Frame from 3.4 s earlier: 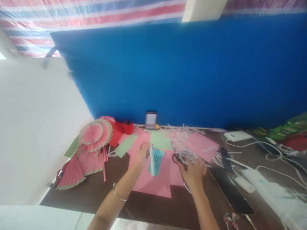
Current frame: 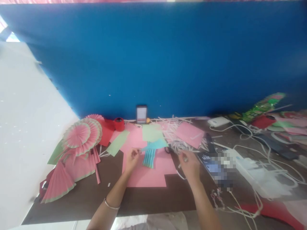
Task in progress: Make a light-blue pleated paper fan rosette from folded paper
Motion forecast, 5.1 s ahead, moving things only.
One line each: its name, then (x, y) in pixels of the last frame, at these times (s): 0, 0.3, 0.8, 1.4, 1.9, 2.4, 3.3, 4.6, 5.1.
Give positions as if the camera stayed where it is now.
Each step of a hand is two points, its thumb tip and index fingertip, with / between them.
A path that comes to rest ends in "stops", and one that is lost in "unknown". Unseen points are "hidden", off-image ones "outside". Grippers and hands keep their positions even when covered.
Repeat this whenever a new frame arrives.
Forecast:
light-blue pleated paper: (153, 146) (146, 146) (148, 150) (147, 153) (141, 153) (143, 152) (137, 149) (143, 152) (144, 152)
white tape backing strip: (188, 151) (184, 159) hidden hidden hidden hidden hidden hidden hidden
left hand: (140, 152)/(137, 154) (133, 146)/(129, 150) (134, 147)/(130, 149) (139, 150)/(140, 147) (141, 151)/(143, 146) (145, 154)/(147, 150) (139, 148)/(141, 150) (145, 153)/(147, 156) (145, 153)/(147, 157)
right hand: (181, 153)/(179, 152) (190, 157)/(189, 155) (169, 157)/(171, 147) (153, 159)/(153, 156) (147, 161)/(145, 159) (148, 162)/(147, 154) unknown

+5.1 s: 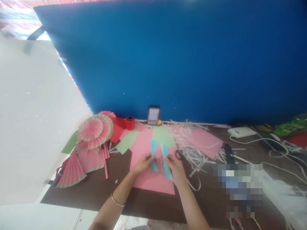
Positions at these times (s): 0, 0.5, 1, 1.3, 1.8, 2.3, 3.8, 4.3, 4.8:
light-blue pleated paper: (153, 155) (154, 157) (154, 157) (154, 157) (155, 158) (156, 158) (159, 163) stops
light-blue pleated paper: (166, 160) (166, 160) (169, 161) (169, 160) (165, 161) (162, 163) stops
left hand: (155, 156)/(157, 161) (155, 158)/(159, 162) (156, 158)/(159, 161) (155, 158)/(158, 160) (156, 158)/(159, 161) (157, 158)/(160, 160) (157, 161)/(164, 161) (157, 161)/(164, 162) (159, 163)/(164, 160)

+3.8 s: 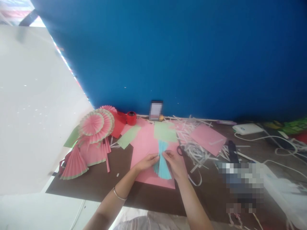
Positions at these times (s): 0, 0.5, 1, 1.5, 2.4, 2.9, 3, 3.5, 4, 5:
light-blue pleated paper: (164, 160) (163, 159) (163, 160) (163, 160) (161, 161) (159, 164) (159, 165) (159, 165) (160, 167) (156, 168)
left hand: (159, 157)/(166, 156) (158, 156)/(165, 158) (160, 158)/(166, 156) (160, 158)/(166, 158) (157, 156)/(164, 165) (156, 156)/(165, 171) (155, 155)/(164, 172) (144, 143)/(147, 149) (155, 159)/(155, 158) (148, 161)/(147, 163)
right hand: (163, 152)/(163, 153) (162, 152)/(162, 154) (162, 153)/(162, 155) (161, 154)/(162, 154) (165, 155)/(163, 148) (171, 157)/(170, 154) (170, 159)/(168, 158) (168, 161)/(166, 164) (166, 161)/(165, 164) (166, 164)/(164, 168)

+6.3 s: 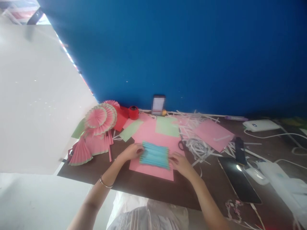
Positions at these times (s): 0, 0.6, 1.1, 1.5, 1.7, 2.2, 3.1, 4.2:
light-blue pleated paper: (155, 150) (155, 150) (154, 151) (157, 154) (156, 153) (155, 146) (155, 148) (152, 156)
light-blue pleated paper: (154, 161) (154, 160) (154, 157) (157, 156) (156, 154) (157, 146) (156, 149) (153, 156)
left hand: (143, 152)/(143, 153) (140, 148)/(140, 142) (147, 159)/(151, 142) (148, 152)/(151, 153) (148, 149)/(150, 147) (159, 150)/(161, 150) (157, 143)/(161, 148) (154, 143)/(156, 147)
right hand: (169, 158)/(167, 160) (166, 160)/(167, 150) (159, 161)/(158, 143) (159, 156)/(157, 156) (160, 154)/(158, 156) (160, 152)/(158, 150) (166, 153)/(159, 148) (155, 161)/(152, 157)

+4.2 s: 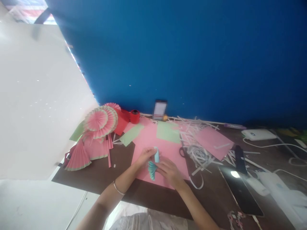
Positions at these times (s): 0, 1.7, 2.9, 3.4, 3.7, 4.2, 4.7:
light-blue pleated paper: (154, 162) (158, 157) (162, 160) (167, 159) (168, 162) (166, 160) (166, 159)
light-blue pleated paper: (154, 163) (158, 158) (162, 162) (167, 160) (168, 162) (166, 161) (166, 160)
left hand: (156, 149)/(158, 154) (157, 151)/(160, 155) (160, 167)/(162, 156) (161, 163)/(164, 160) (161, 163)/(163, 159) (159, 159)/(161, 157) (160, 159)/(161, 157)
right hand: (157, 168)/(153, 164) (160, 161)/(158, 160) (166, 163)/(164, 161) (169, 163)/(173, 153) (168, 164)/(169, 162) (168, 163)/(167, 159) (169, 162)/(167, 159)

